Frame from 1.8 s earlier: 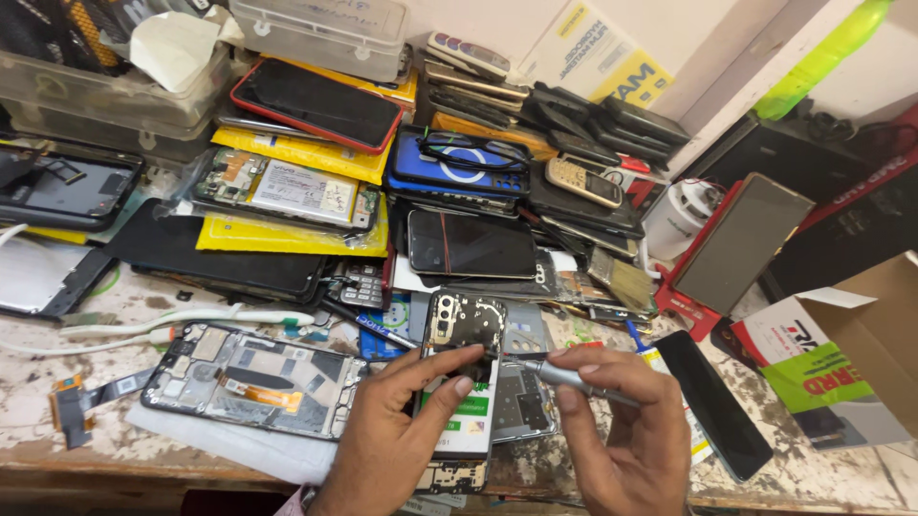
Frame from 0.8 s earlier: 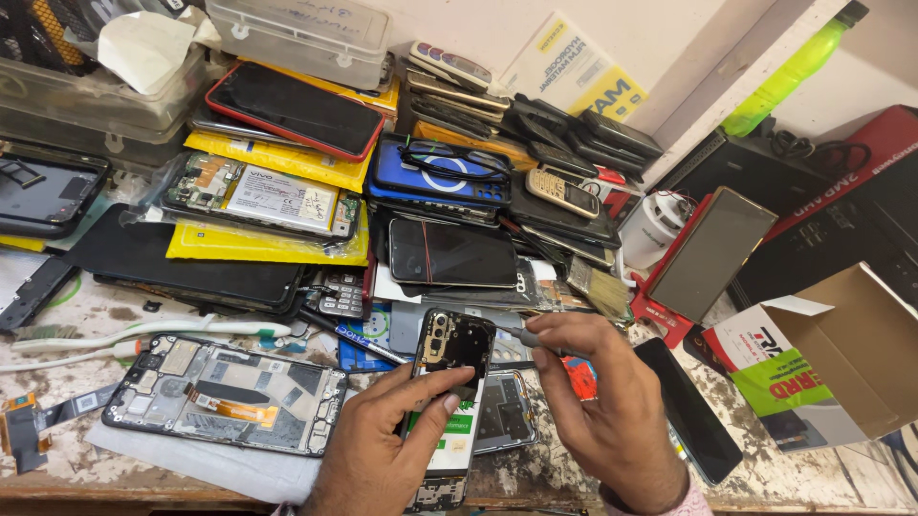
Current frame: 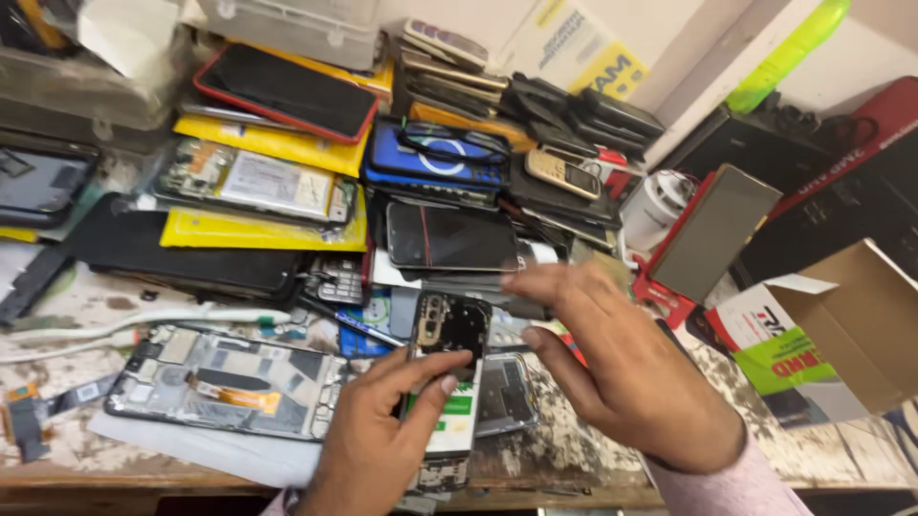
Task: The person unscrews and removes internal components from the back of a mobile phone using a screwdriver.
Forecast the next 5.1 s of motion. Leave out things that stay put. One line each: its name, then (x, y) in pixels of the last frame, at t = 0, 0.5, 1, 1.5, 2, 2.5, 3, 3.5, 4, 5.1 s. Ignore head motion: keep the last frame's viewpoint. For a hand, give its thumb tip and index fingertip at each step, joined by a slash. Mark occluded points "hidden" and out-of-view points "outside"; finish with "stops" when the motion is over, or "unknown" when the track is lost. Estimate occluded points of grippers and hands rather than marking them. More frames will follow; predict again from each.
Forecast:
opened smartphone with green and white battery: (446, 390) (450, 389) (455, 389) (445, 383) (449, 383) (423, 362) (428, 368) (445, 382) stops
silver precision screwdriver: (525, 307) (528, 304) (528, 294) (527, 299) (524, 301) (546, 405) (555, 402) (533, 401) stops
left hand: (448, 381)/(465, 354) (453, 385)/(467, 358) (455, 383)/(472, 357) (450, 376)/(464, 353) (451, 378)/(462, 357) (419, 358)/(431, 336) (441, 367)/(448, 353) (461, 379)/(462, 373) stops
right hand: (530, 336)/(523, 290) (531, 336)/(527, 273) (522, 315)/(528, 267) (527, 322)/(529, 281) (518, 317)/(525, 284) (535, 411)/(544, 389) (543, 410)/(561, 383) (522, 411)/(542, 384) (519, 410)/(540, 385) (519, 416)/(539, 392)

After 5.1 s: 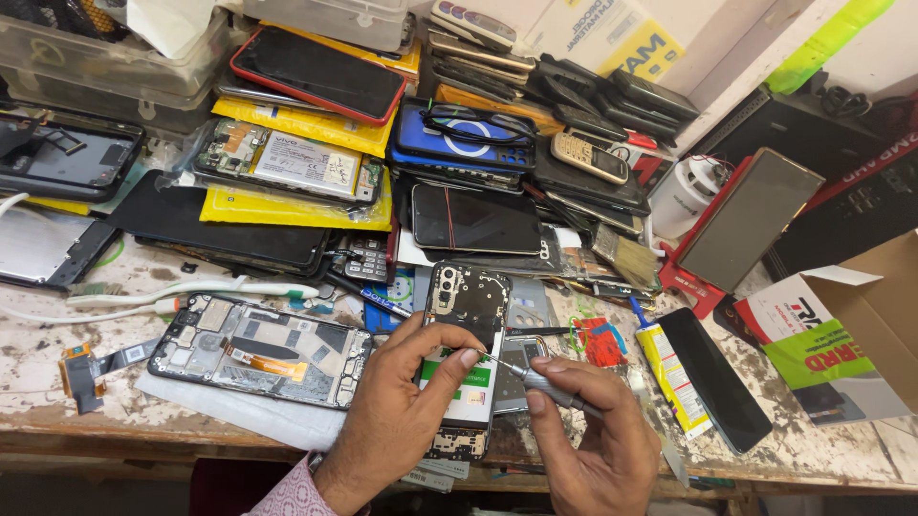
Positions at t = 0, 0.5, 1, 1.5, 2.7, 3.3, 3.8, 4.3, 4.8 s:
silver precision screwdriver: (546, 386) (547, 385) (591, 352) (558, 332) (544, 300) (543, 296) (521, 301) (531, 295) (535, 299)
right hand: (535, 397)/(556, 374) (536, 398)/(559, 374) (585, 365)/(607, 338) (550, 344)/(568, 318) (537, 317)/(543, 268) (530, 312)/(540, 272) (528, 329)/(520, 303) (518, 311)/(520, 265) (523, 312)/(528, 283)

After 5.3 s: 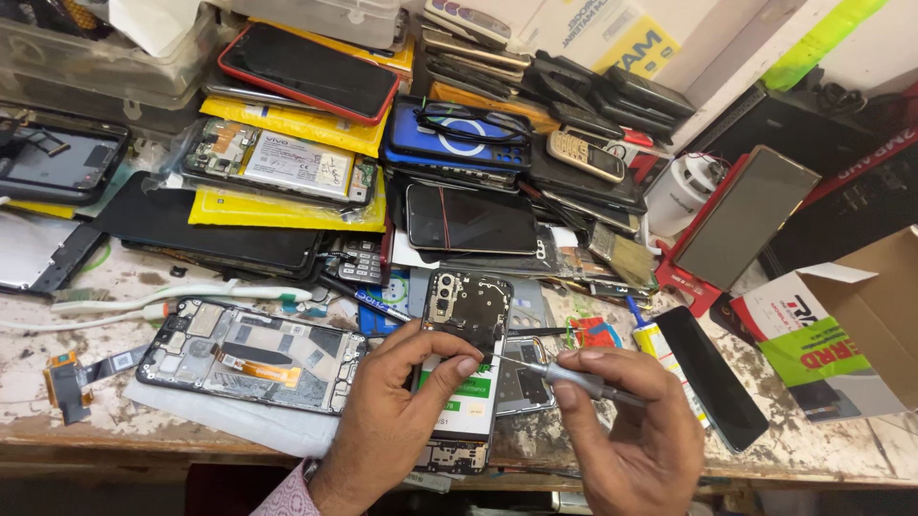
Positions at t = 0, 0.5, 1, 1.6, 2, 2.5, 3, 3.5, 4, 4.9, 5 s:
silver precision screwdriver: (571, 378) (561, 388) (556, 388) (577, 364) (540, 323) (516, 311) (494, 306) (509, 278) (509, 297) (498, 305) (501, 308)
left hand: (472, 364)/(472, 364) (476, 369)/(476, 363) (474, 366)/(477, 362) (473, 364)/(482, 345) (456, 377)/(482, 342) (455, 371)/(479, 340) (460, 368)/(437, 293) stops
right hand: (564, 388)/(592, 360) (552, 398)/(592, 376) (547, 398)/(587, 378) (562, 373)/(607, 349) (526, 334)/(555, 308) (511, 330)/(517, 286) (515, 341)/(500, 288) (505, 288)/(506, 255) (521, 318)/(507, 291) (515, 330)/(503, 301) (518, 330)/(507, 304)

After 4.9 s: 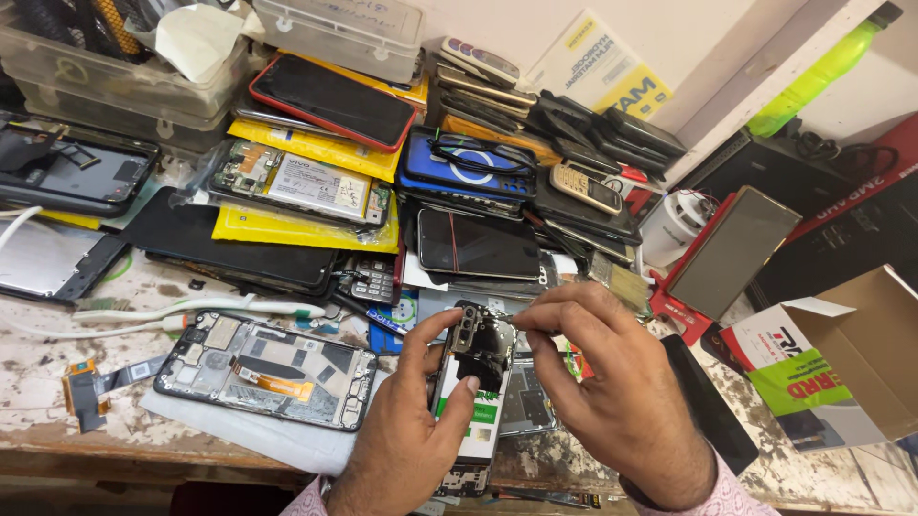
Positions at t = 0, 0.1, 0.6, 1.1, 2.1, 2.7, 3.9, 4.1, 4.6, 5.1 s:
opened smartphone with green and white battery: (470, 398) (471, 399) (453, 355) stops
silver precision screwdriver: (519, 321) (523, 324) (564, 413) (543, 443) (543, 441) (528, 439) (522, 442) (520, 439) (526, 442) (514, 430)
left hand: (471, 385)/(456, 307) (471, 381)/(455, 304) (461, 372)/(448, 304) (463, 378)/(447, 307) (461, 379)/(446, 304) (460, 380)/(445, 305) (454, 380)/(438, 305) stops
right hand: (535, 346)/(525, 318) (537, 346)/(528, 321) (571, 432)/(571, 414) (554, 469)/(553, 453) (542, 458)/(545, 411) (536, 456)/(524, 424) (541, 466)/(520, 424) (536, 459)/(526, 415) (536, 482)/(533, 425) (532, 468)/(524, 429)

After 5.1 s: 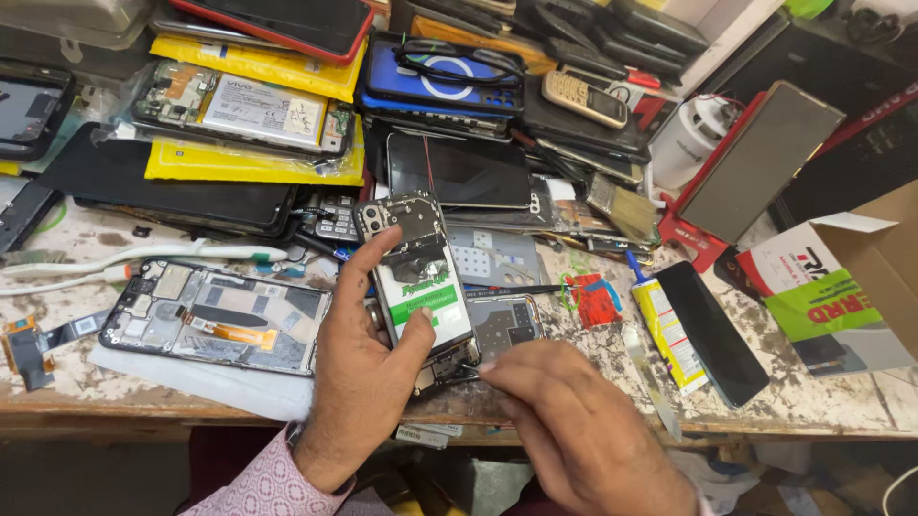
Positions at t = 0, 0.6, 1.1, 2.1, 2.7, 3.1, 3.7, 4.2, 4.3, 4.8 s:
opened smartphone with green and white battery: (419, 292) (409, 275) (382, 266) (370, 309) (376, 313) (378, 315) (396, 313) (402, 314) (414, 314) (427, 306)
silver precision screwdriver: (485, 368) (616, 296) hidden hidden hidden hidden (626, 351) (606, 331) (603, 331) (626, 332)
left hand: (427, 317)/(399, 233) (412, 304)/(369, 225) (367, 281)/(319, 205) (358, 300)/(356, 249) (370, 309)/(373, 265) (374, 311)/(377, 268) (393, 312)/(394, 266) (399, 319)/(402, 268) (416, 322)/(411, 262) (421, 326)/(419, 257)
right hand: (507, 406)/(494, 367) (632, 325)/(625, 303) (566, 356)/(563, 330) (491, 329)/(494, 321) (587, 281)/(598, 272) (551, 316)/(546, 303) (582, 342)/(572, 323) (602, 330)/(615, 313) (599, 341)/(618, 315) (637, 320)/(613, 306)

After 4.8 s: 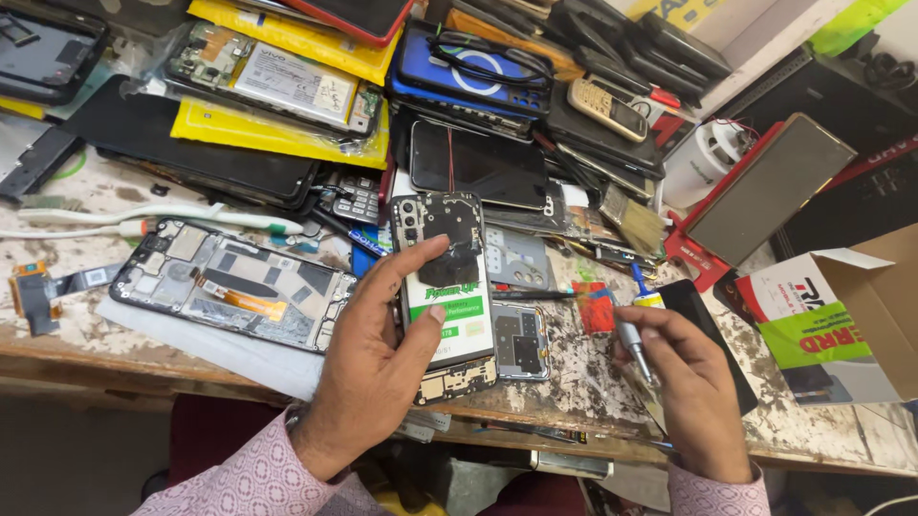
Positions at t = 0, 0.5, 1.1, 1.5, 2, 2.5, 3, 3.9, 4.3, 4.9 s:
opened smartphone with green and white battery: (443, 297) (445, 298) (444, 300) (443, 306) (442, 310) (435, 295) (422, 278) stops
silver precision screwdriver: (633, 344) (635, 331) (589, 326) (572, 323) (554, 330) (573, 355) (525, 373) (513, 368) (488, 367) (502, 370)
left hand: (435, 317)/(440, 247) (440, 317)/(447, 248) (446, 319)/(459, 272) (463, 322)/(470, 296) (456, 315)/(459, 311) (446, 303)/(445, 251) (426, 315)/(421, 230) stops
right hand: (646, 334)/(622, 316) (613, 336)/(653, 313) (571, 335)/(614, 311) (559, 329)/(613, 314) (535, 340)/(592, 324) (553, 367)/(608, 347) (513, 389)/(549, 371) (519, 387)/(539, 356) (489, 392)/(483, 352) (509, 392)/(500, 340)

